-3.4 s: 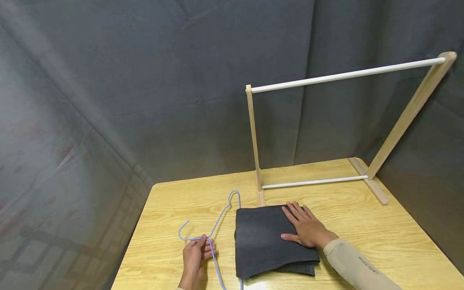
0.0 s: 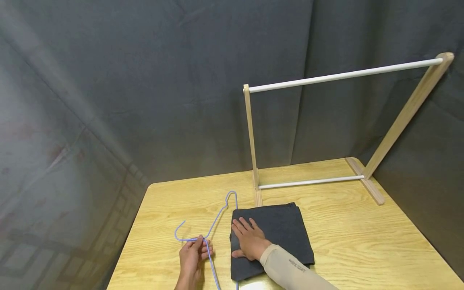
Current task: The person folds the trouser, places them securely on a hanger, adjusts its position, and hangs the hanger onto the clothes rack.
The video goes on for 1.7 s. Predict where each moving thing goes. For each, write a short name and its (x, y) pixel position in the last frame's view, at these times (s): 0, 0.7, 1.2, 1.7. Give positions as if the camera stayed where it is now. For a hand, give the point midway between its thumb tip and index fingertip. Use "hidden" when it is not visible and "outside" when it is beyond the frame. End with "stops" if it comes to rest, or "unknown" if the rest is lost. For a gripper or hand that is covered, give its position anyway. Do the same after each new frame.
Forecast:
right hand: (234, 243) (236, 238) (245, 234) unknown

